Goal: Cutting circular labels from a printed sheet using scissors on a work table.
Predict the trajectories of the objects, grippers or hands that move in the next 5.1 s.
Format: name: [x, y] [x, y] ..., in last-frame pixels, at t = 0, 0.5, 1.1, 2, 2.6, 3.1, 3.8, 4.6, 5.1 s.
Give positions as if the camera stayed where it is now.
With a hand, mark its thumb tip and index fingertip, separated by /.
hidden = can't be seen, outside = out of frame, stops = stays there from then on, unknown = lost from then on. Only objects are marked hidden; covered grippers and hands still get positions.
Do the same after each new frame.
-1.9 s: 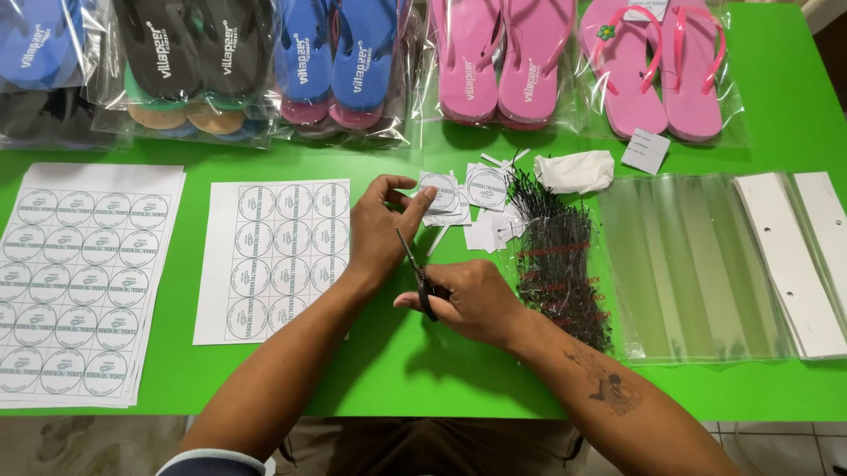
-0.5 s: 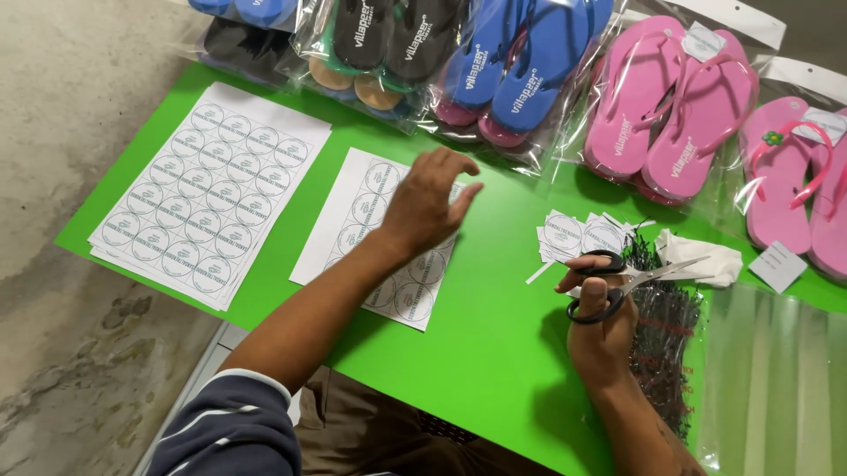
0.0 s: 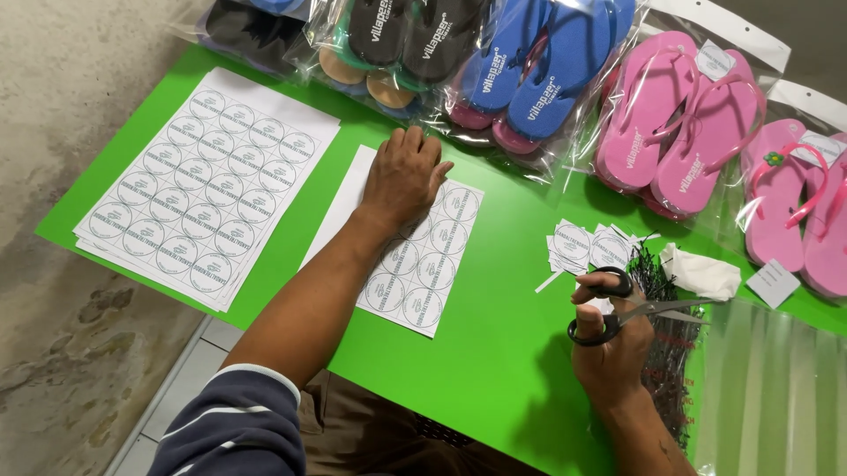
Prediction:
printed sheet of twelve round labels: [397, 246] [406, 245] [482, 273] [533, 173] [489, 114] [513, 135] [519, 148] stops
black-handled scissors: [629, 308] [605, 275] [580, 292] [620, 275] [537, 294] stops
left hand: [448, 165]/[430, 160] [467, 170]/[436, 175] [534, 189]/[499, 166] [506, 199]/[492, 184] [473, 144]/[455, 137] [492, 171]/[480, 157] [496, 179]/[486, 165] stops
right hand: [594, 308]/[580, 289] [570, 267]/[554, 258] [522, 285]/[564, 268] [597, 263]/[599, 253] [530, 297]/[518, 330] [520, 304]/[511, 336] [521, 298]/[511, 338] stops

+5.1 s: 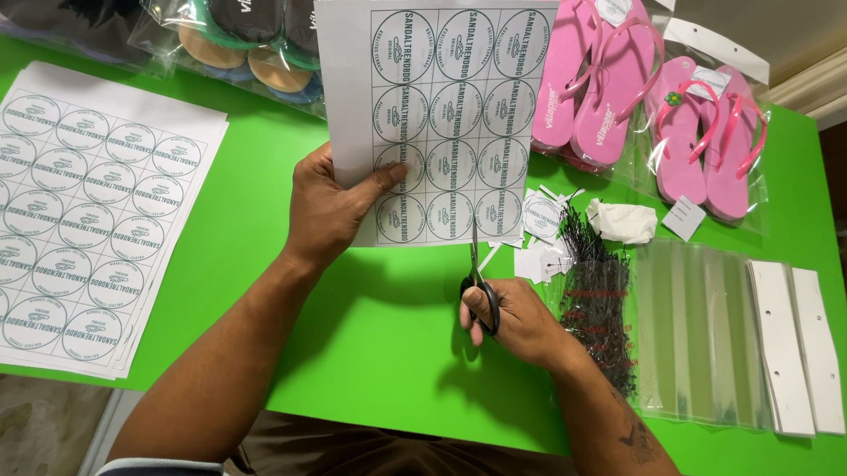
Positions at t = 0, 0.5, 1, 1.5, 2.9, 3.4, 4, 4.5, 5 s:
printed sheet of twelve round labels: [434, 124] [431, 124] [429, 123] [428, 123] [439, 133] [439, 133] [443, 137] [448, 143] [448, 142]
left hand: [420, 170]/[403, 153] [414, 167]/[398, 155] [414, 166]/[398, 157] [417, 168]/[395, 158] [428, 178]/[406, 167] [430, 181]/[406, 165] [429, 188]/[408, 169] [430, 193]/[412, 176] [429, 192]/[410, 176]

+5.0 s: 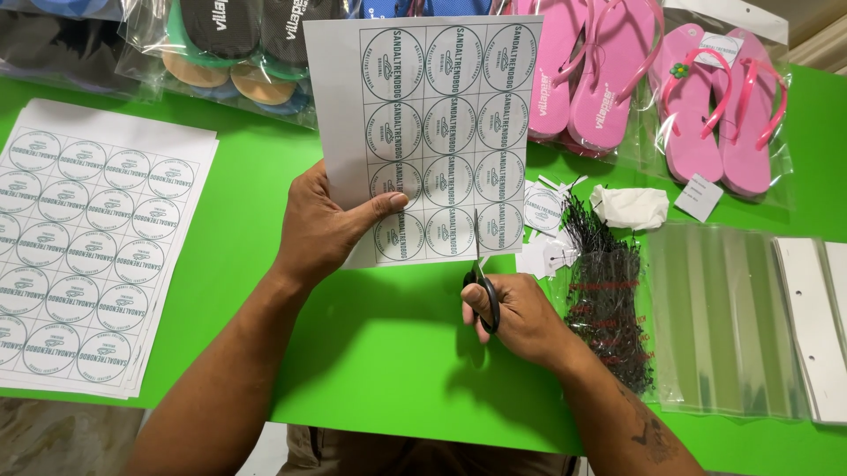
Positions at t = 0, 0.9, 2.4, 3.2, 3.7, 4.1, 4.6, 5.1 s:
printed sheet of twelve round labels: [426, 143] [425, 143] [434, 151] [432, 151] [429, 157] [437, 165] [439, 156] [439, 168]
left hand: [411, 196]/[391, 181] [414, 196]/[390, 183] [423, 206]/[396, 201] [417, 206]/[394, 196] [422, 209]/[401, 200] [424, 218]/[412, 202] [414, 211]/[404, 196] [426, 221]/[405, 210]
right hand: [463, 281]/[468, 325] [458, 279]/[469, 323] [465, 277]/[468, 322] [461, 278]/[467, 322] [462, 283]/[469, 325] [470, 281]/[469, 324] [484, 278]/[477, 332] [481, 281]/[476, 317]

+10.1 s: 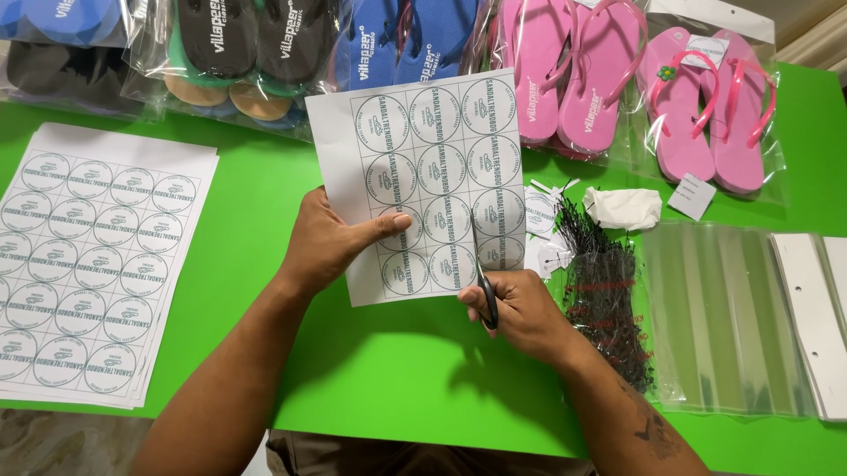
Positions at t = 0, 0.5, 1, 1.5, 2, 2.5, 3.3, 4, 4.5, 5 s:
printed sheet of twelve round labels: [423, 188] [424, 195] [426, 194] [427, 195] [427, 195] [427, 194] [436, 202] [437, 201] [435, 203] [438, 211]
left hand: [418, 219]/[399, 201] [415, 224]/[401, 204] [420, 224]/[402, 207] [419, 225]/[401, 207] [421, 224]/[403, 206] [428, 225]/[408, 206] [433, 231]/[414, 215] [432, 231]/[413, 215] [435, 233]/[413, 216] [433, 242]/[414, 223]

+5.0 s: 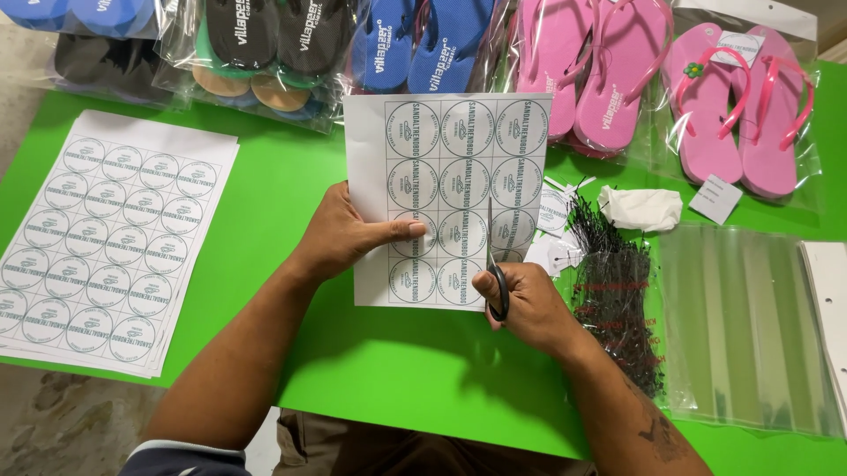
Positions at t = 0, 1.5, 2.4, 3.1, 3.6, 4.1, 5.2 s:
printed sheet of twelve round labels: [442, 201] [443, 201] [450, 212] [450, 211] [449, 210] [447, 212] [449, 219]
left hand: [436, 231]/[419, 213] [438, 230]/[420, 213] [440, 237]/[426, 223] [444, 238]/[428, 222] [427, 204]/[416, 199] [438, 225]/[421, 207] [438, 232]/[423, 213]

